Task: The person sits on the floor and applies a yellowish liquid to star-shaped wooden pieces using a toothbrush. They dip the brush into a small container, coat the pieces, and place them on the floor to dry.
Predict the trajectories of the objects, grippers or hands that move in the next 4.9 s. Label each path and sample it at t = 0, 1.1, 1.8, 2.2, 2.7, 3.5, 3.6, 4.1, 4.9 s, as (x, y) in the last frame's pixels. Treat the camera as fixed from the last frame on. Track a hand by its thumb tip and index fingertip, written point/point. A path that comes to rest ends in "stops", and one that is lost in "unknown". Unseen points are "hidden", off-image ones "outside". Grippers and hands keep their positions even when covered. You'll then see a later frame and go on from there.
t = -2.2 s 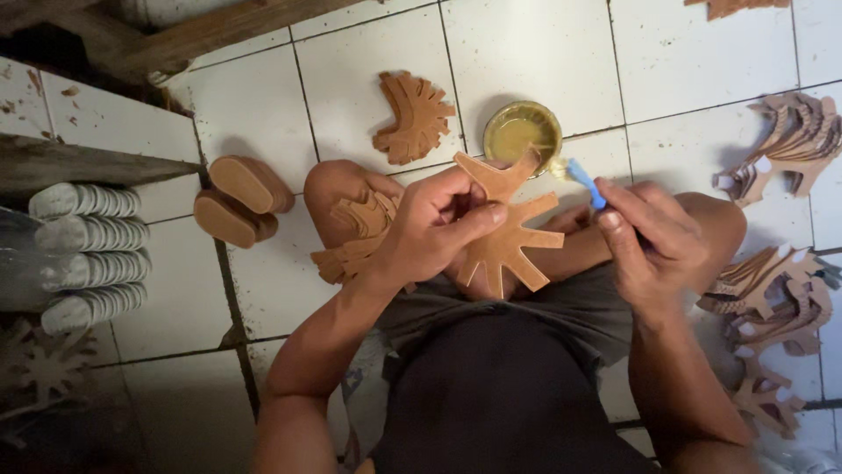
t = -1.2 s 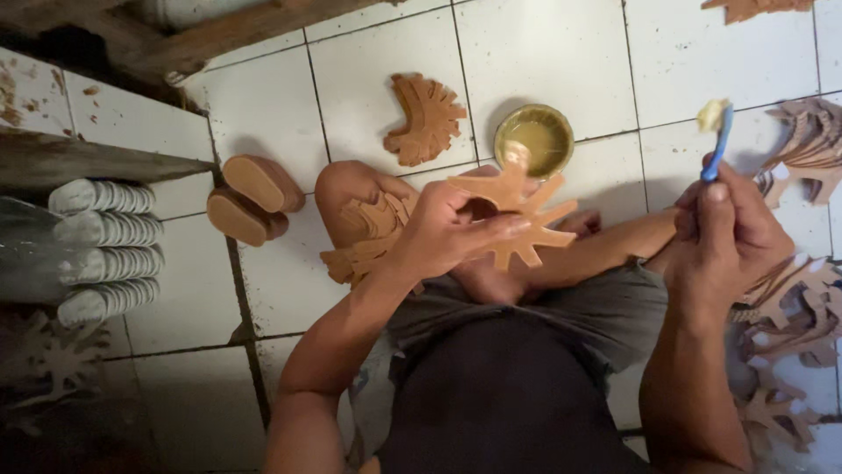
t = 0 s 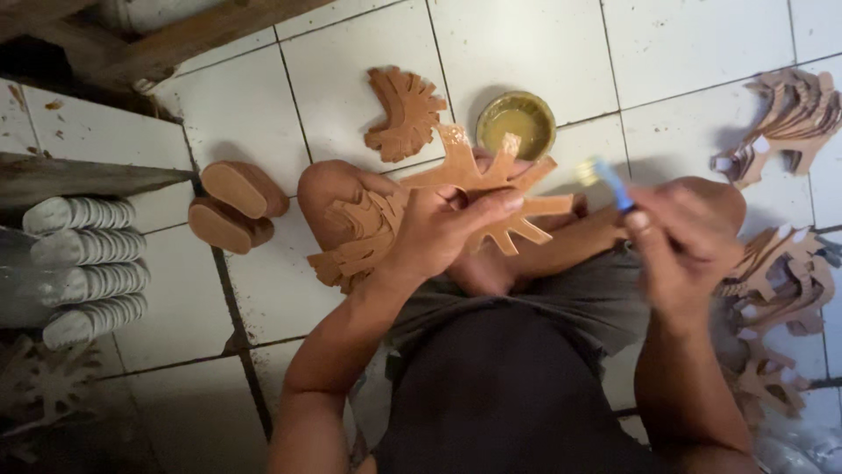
tan star-shaped cutout: (489, 188) (469, 179) (474, 185) (486, 187) (462, 163) (459, 159) (479, 162) (461, 156) (465, 142)
blue toothbrush: (617, 192) (622, 195) (594, 188) (623, 165) (578, 166) (648, 149) (606, 164) (585, 164) (589, 182)
left hand: (511, 201)/(519, 172) (505, 179)/(495, 151) (505, 189)/(509, 164) (526, 187)/(521, 159) (506, 163)/(511, 141) (497, 166)/(508, 148) (512, 176)/(524, 158) (502, 175)/(510, 150) (508, 162)/(513, 147)
right hand: (633, 207)/(631, 184) (642, 208)/(637, 199) (615, 208)/(613, 183) (579, 181)/(579, 179) (589, 194)/(589, 174) (638, 185)/(623, 160) (581, 184)/(583, 175) (595, 190)/(594, 160) (603, 209)/(602, 185)

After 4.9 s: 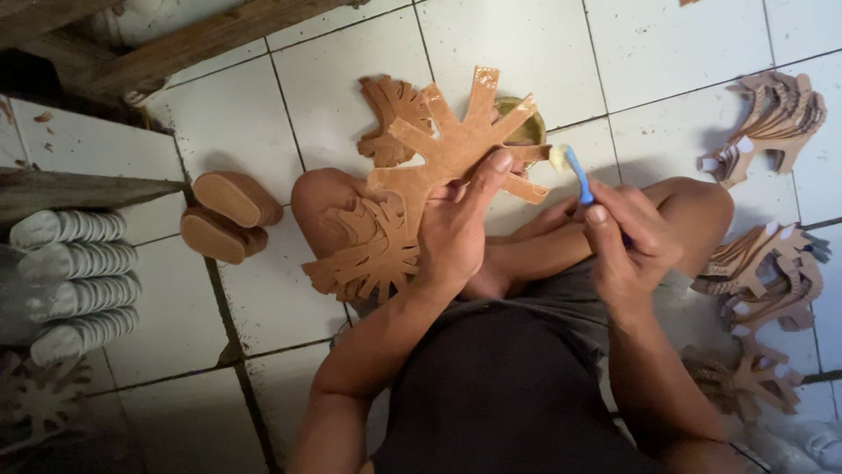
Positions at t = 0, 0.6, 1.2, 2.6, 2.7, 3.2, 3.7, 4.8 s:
tan star-shaped cutout: (458, 145) (432, 138) (403, 111) (514, 86) (538, 94) (629, 67) outside outside
blue toothbrush: (581, 182) (558, 135) (651, 139) (801, 187) (795, 156) (735, 147) (727, 148) (712, 151)
left hand: (501, 163)/(506, 149) (431, 160)/(448, 152) (453, 145)/(456, 130) (514, 130)/(525, 126) (527, 134)/(535, 137) (573, 106)/(573, 110) outside outside
right hand: (597, 208)/(595, 185) (571, 155)/(567, 140) (654, 169)/(651, 147) (830, 185)/(792, 179) (801, 173)/(788, 155) (729, 172)/(730, 163) (726, 167)/(725, 159) (712, 170)/(716, 161)

